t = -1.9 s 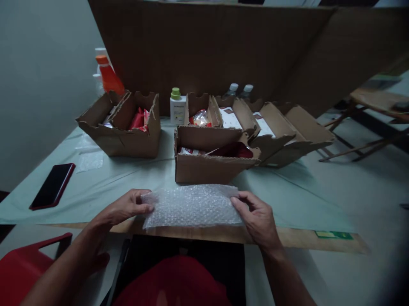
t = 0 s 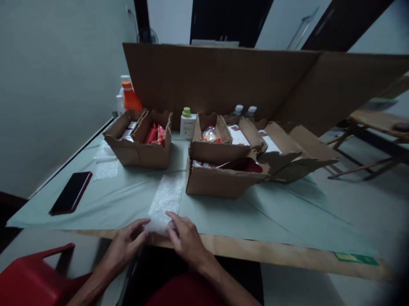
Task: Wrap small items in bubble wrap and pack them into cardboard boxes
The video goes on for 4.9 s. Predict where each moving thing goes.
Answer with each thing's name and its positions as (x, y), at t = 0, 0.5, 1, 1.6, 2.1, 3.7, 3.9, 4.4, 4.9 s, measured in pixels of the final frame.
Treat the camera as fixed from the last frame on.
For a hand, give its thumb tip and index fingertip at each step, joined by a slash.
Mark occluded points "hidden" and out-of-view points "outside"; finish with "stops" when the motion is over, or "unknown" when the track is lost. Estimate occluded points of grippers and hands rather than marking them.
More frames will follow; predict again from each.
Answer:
bubble wrap strip: (165, 202) (164, 195) (163, 201) (161, 208) (174, 222) hidden hidden hidden hidden
cardboard box with dark red and white pouches: (223, 171) (223, 171) (223, 171) (223, 171) (223, 171) (221, 171) (228, 179) (230, 187) (165, 181)
left hand: (145, 231)/(149, 222) (150, 214)/(152, 204) (152, 213)/(157, 201) (153, 212)/(153, 203) (174, 225)/(177, 220) unknown
right hand: (170, 233)/(163, 213) (166, 232)/(161, 220) (169, 218)/(165, 208) (168, 221)/(166, 215) (179, 236)/(177, 211) (246, 187)/(246, 181) (242, 199)/(241, 200) (245, 202)/(244, 201) (191, 169)/(192, 154)

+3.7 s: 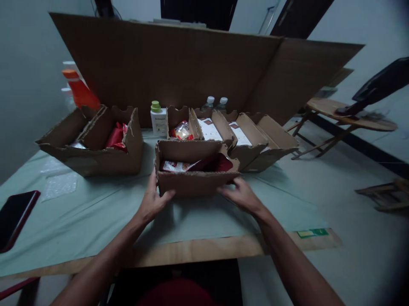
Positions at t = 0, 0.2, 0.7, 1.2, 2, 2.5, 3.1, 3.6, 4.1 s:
cardboard box with dark red and white pouches: (194, 172) (200, 180) (200, 191) (127, 193) (147, 131) stops
cardboard box with red snack bags: (115, 142) (115, 142) (115, 142) (115, 142) (115, 142) (114, 139) (147, 206) (171, 178) (177, 174)
right hand: (220, 186)/(221, 178) (216, 199)/(216, 199) (218, 203)/(218, 201) (160, 174)/(162, 155) (178, 181)/(174, 179) (117, 159)/(113, 143) (198, 204)/(194, 188) (194, 199)/(195, 191) (200, 194)/(200, 187)

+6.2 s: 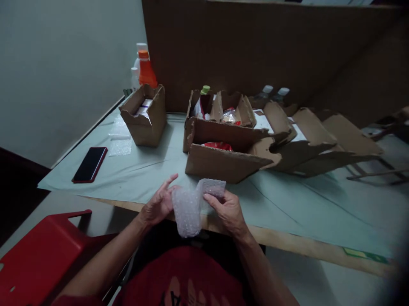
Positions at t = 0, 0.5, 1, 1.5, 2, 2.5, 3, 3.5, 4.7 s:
bubble wrap strip: (194, 204) (210, 218) (224, 204) (212, 196) (221, 198) (204, 210) (172, 192) (171, 176) (172, 181)
left hand: (167, 196)/(179, 184) (183, 222)/(194, 212) (167, 200)/(163, 197) (165, 192)/(172, 189) (174, 192)/(179, 189) (154, 179)/(153, 181) (154, 179)/(169, 170) (161, 192)/(159, 177) (160, 203)/(166, 193)
right hand: (202, 194)/(200, 193) (241, 204)/(237, 203) (280, 206)/(274, 205) (254, 214)/(240, 203) (270, 203)/(266, 197) (240, 223)/(236, 213) (182, 229)/(176, 222) (189, 207)/(185, 192) (177, 200)/(173, 198)

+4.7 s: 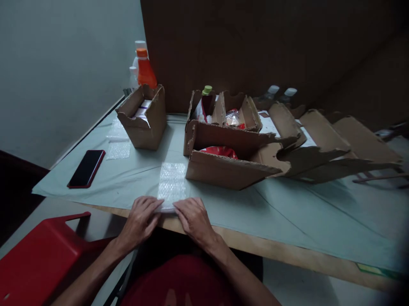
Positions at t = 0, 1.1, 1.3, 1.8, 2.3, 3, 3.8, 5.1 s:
cardboard box with red snack bags: (230, 158) (230, 158) (230, 158) (230, 158) (235, 156) (226, 161) (212, 195) (168, 175)
bubble wrap strip: (171, 188) (174, 211) (177, 214) (325, 142) (282, 152) (253, 158) (253, 158) (177, 195)
left hand: (158, 211)/(165, 200) (170, 210)/(170, 203) (177, 216)/(177, 204) (202, 164)/(215, 149) (202, 164)/(214, 163) (208, 169)/(198, 152) (177, 197)/(173, 184) (149, 193)/(155, 179)
right hand: (177, 208)/(172, 206) (182, 212)/(178, 205) (186, 224)/(187, 205) (340, 144)/(332, 138) (234, 153)/(242, 158) (249, 180)/(248, 168) (240, 231)/(237, 212) (192, 196)/(185, 203)

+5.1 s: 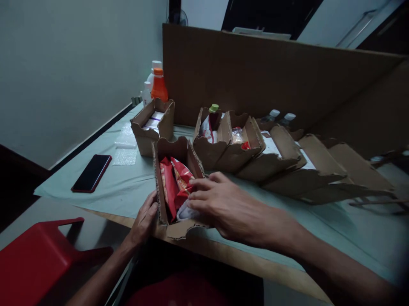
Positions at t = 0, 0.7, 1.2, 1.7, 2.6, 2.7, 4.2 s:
cardboard box with red snack bags: (179, 189) (179, 174) (179, 154) (181, 132) stops
bubble wrap strip: (187, 210) (184, 138) (184, 138) (184, 138) (184, 138) hidden hidden
cardboard box with white and purple cartons: (153, 125) (153, 125) (153, 125) (153, 125) (153, 125) (154, 126) (226, 177)
right hand: (203, 213)/(196, 220) (189, 204)/(188, 192) (189, 183)/(190, 165) (195, 194)/(190, 187) (156, 147)/(154, 130) (152, 137)/(152, 130) (237, 217)/(236, 210)

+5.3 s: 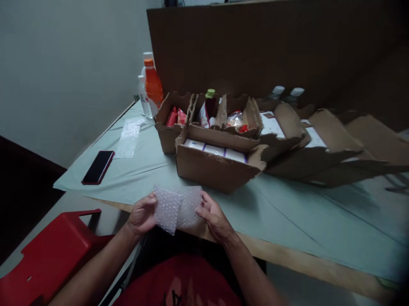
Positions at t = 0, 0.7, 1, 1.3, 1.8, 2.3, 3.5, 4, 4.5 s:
cardboard box with white and purple cartons: (216, 161) (216, 161) (216, 161) (223, 159) (233, 155) stops
bubble wrap strip: (178, 207) (218, 211) (220, 215) (220, 215) (220, 215) (227, 214) (206, 205) (207, 202) (235, 185)
left hand: (158, 196)/(170, 196) (182, 204)/(178, 204) (178, 173)/(174, 162) (191, 176)/(188, 168) (190, 181)/(190, 165) (199, 216)/(208, 213) (193, 203)/(199, 204) (183, 194)/(177, 195) (186, 176)/(184, 170)
right hand: (197, 206)/(193, 192) (250, 212)/(245, 214) (249, 199)/(255, 186) (239, 183)/(241, 173) (256, 192)/(254, 184) (270, 223)/(262, 213) (222, 216)/(211, 209) (234, 203)/(236, 201) (287, 199)/(303, 174)

